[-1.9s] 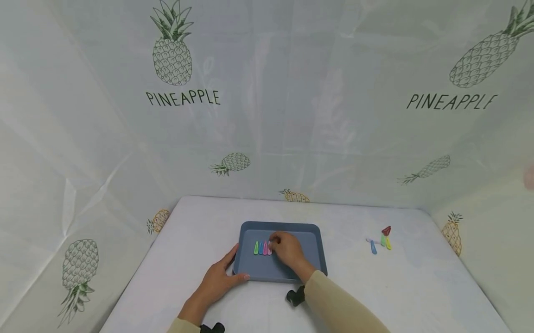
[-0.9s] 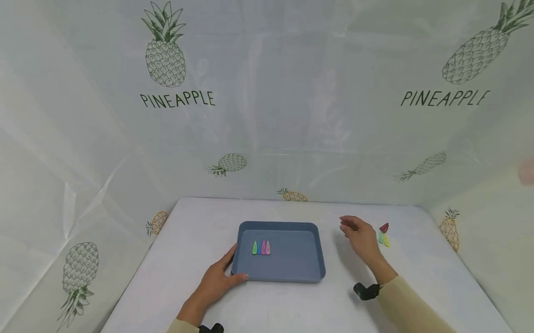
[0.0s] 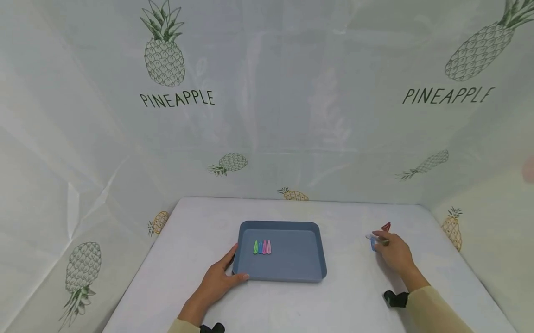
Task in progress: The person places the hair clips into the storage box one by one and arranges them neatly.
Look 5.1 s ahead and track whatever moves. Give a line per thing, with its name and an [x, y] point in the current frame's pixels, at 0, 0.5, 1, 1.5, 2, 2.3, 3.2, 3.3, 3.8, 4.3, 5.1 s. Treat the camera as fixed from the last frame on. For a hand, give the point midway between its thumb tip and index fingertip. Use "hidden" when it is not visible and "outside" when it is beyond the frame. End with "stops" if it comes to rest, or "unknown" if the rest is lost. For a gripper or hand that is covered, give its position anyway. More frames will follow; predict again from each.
blue hair clip: [373, 243] [373, 243] [373, 243] [365, 236] [342, 227] [322, 222] [280, 239] [278, 242] [273, 243] stops
right hand: [381, 242] [379, 244] [382, 240] [372, 235] [348, 224] [326, 220] [282, 237] [281, 240] [276, 245] stops

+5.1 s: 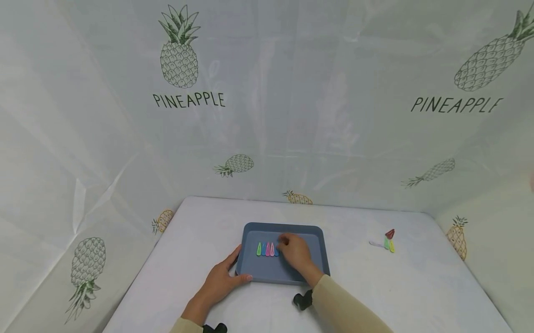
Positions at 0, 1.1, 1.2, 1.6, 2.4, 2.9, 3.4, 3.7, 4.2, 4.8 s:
dark red hair clip: [390, 233] [390, 233] [390, 233] [390, 233] [390, 232] [384, 230] [375, 234] [373, 230] [360, 226] [339, 228]
right hand: [280, 246] [326, 226] [337, 226] [379, 229] [400, 232] [391, 234] [382, 236] [379, 232] [366, 227] [344, 227]

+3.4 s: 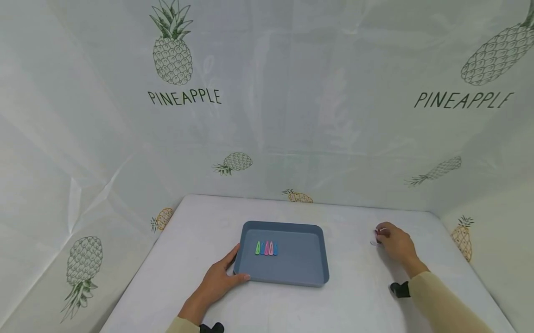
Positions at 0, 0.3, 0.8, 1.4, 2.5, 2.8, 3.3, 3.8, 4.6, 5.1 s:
dark red hair clip: [376, 234] [374, 230] [361, 227] [338, 228] [298, 232] [289, 239] [283, 247] [281, 249] stops
right hand: [384, 236] [381, 232] [367, 227] [344, 227] [300, 231] [290, 237] [285, 246] stops

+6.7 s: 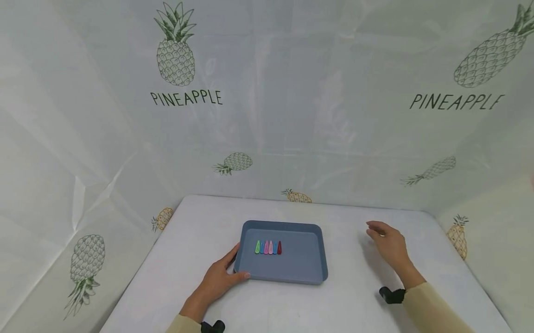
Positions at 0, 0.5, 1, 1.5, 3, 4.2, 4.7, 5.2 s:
yellow hair clip: [392, 248] [392, 250] [392, 251] [393, 251] [405, 259] [361, 237] [336, 229] [306, 230]
right hand: [373, 229] [395, 241] [399, 244] [400, 250] [414, 257] [366, 234] [340, 227] [309, 227]

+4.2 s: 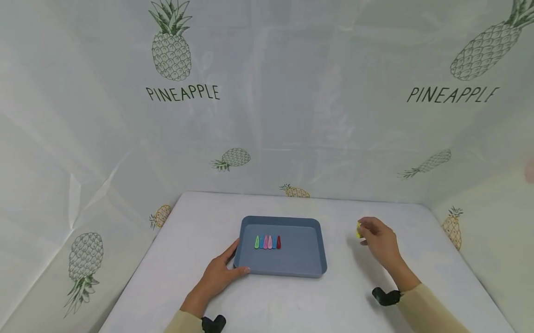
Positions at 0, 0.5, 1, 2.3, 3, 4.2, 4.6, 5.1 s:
yellow hair clip: [359, 230] [334, 223] [305, 225] [284, 242] stops
right hand: [364, 227] [338, 221] [308, 222] [286, 240] [285, 242] [293, 228] [324, 223] [380, 233]

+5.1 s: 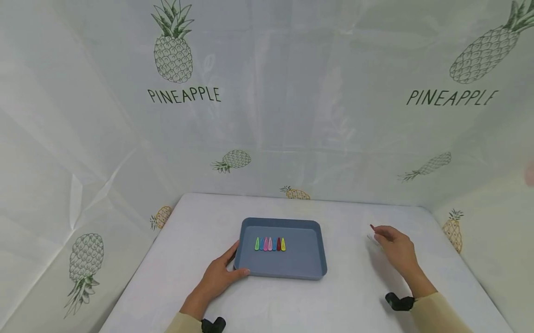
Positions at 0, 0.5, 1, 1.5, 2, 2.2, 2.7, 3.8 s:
right hand: [381, 235] [403, 249] [401, 249] [396, 251] [401, 248] [401, 250] [395, 251] [393, 246]

